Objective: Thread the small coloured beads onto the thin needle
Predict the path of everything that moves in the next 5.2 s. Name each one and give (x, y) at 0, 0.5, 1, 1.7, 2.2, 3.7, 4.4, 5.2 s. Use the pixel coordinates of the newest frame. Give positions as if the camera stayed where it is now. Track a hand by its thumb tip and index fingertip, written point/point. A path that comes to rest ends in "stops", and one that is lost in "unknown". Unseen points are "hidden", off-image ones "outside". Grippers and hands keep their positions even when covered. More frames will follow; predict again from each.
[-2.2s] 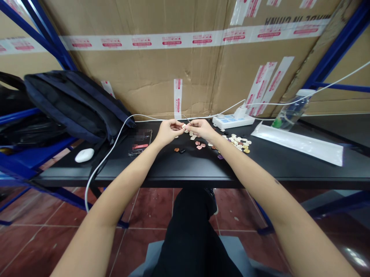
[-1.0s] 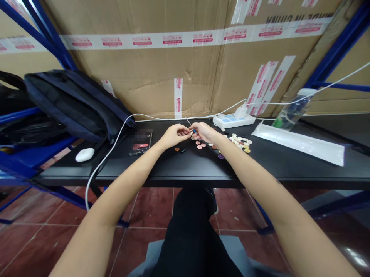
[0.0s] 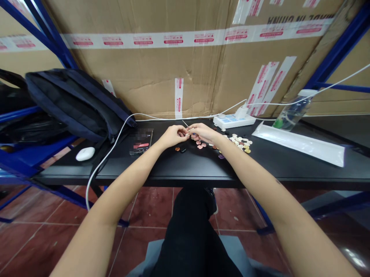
thin needle: (186, 124) (184, 125) (184, 124) (200, 126) (201, 121) hidden (186, 132) (186, 132)
small cream button bead: (188, 132) (186, 132) (187, 132) hidden hidden (178, 131) stops
left hand: (189, 138)/(188, 136) (186, 138)/(185, 136) (188, 138)/(186, 137) (191, 142)/(197, 141) (189, 140)/(190, 139) (180, 134)/(182, 131) stops
right hand: (187, 136)/(186, 133) (186, 136)/(193, 137) (186, 135)/(190, 137) (203, 130)/(205, 129) (206, 124)/(207, 122) (195, 133)/(195, 133) (193, 133)/(192, 132) (193, 132)/(191, 132)

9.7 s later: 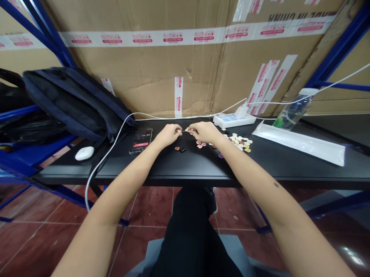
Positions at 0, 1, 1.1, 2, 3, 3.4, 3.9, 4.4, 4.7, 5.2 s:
thin needle: (184, 131) (185, 130) (184, 129) (186, 125) (186, 124) (187, 123) (187, 124) (186, 126) (185, 131) (188, 124)
left hand: (180, 134)/(183, 131) (180, 134)/(182, 131) (180, 134)/(182, 131) (186, 134)/(191, 130) (186, 132)/(187, 130) (180, 130)/(183, 127) (169, 135)/(170, 133) (167, 133)/(172, 131) (169, 132)/(173, 132) (183, 135)/(186, 135)
right hand: (191, 131)/(188, 132) (192, 129)/(188, 130) (192, 129)/(189, 130) (187, 129)/(188, 131) (188, 129)/(189, 132) (189, 128)/(191, 131) (189, 130)/(190, 132) (188, 131)/(189, 133) (187, 137)/(189, 139) (192, 128)/(192, 127)

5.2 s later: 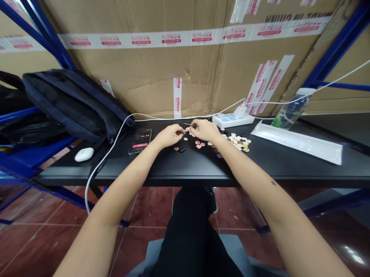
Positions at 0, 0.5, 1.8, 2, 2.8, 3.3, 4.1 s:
right hand: (191, 128)/(191, 127) (190, 130)/(190, 129) (192, 135)/(192, 133) stops

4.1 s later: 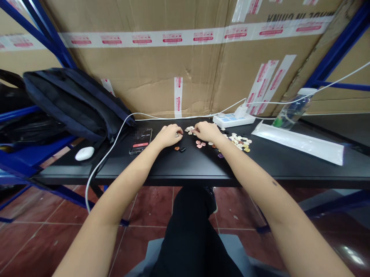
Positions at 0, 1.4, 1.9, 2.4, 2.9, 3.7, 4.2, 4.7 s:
right hand: (192, 131)/(196, 133) (185, 133)/(186, 135) (186, 128)/(190, 136) (186, 132)/(189, 134) (186, 132)/(189, 134) (188, 130)/(188, 131) unknown

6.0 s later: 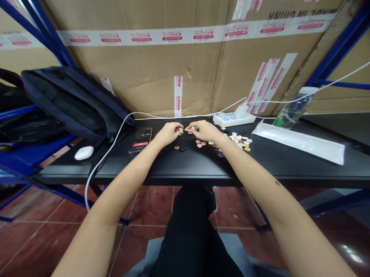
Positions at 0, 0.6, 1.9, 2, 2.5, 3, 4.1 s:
thin needle: (186, 129) (185, 129) (185, 128) (185, 128) (186, 126) (187, 124) (189, 119)

